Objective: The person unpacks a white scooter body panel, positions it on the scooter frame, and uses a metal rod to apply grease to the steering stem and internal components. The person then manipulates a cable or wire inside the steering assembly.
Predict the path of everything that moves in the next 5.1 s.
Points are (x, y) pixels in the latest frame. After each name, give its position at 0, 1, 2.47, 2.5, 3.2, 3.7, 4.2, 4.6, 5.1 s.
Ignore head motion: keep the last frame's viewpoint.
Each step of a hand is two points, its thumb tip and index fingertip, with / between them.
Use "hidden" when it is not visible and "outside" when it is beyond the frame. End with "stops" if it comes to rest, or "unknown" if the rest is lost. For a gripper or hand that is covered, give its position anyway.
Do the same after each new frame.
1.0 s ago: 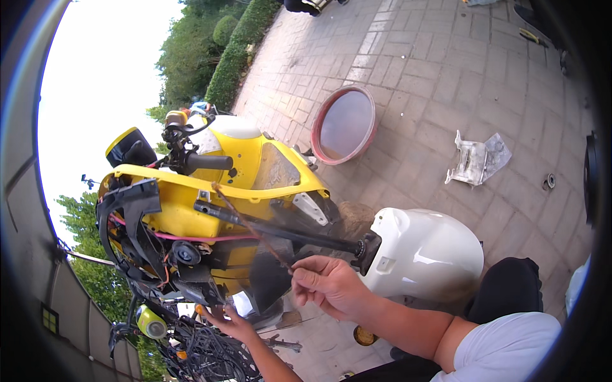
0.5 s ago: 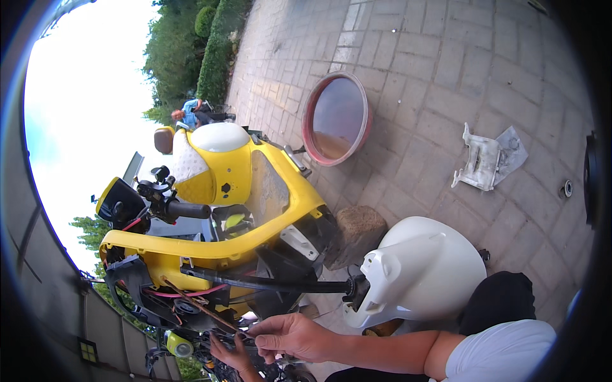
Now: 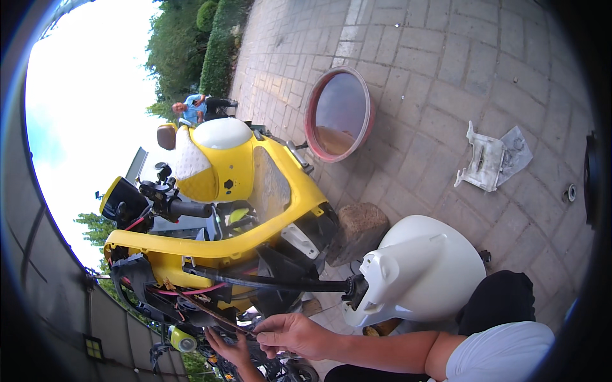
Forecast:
thin greasy metal rod: (213, 314) (270, 310) (257, 311) (257, 311) (261, 305) stops
left hand: (237, 332)/(209, 328) (216, 333)/(195, 328) (216, 334)/(193, 328) (216, 334)/(193, 328) (216, 334)/(193, 328) (216, 333)/(194, 327) (216, 333)/(192, 328) (215, 333)/(194, 328) (218, 333)/(198, 328)
right hand: (261, 336)/(252, 333) (295, 328)/(293, 327) (281, 322)/(280, 324) (282, 323)/(281, 325) (284, 315)/(284, 315) stops

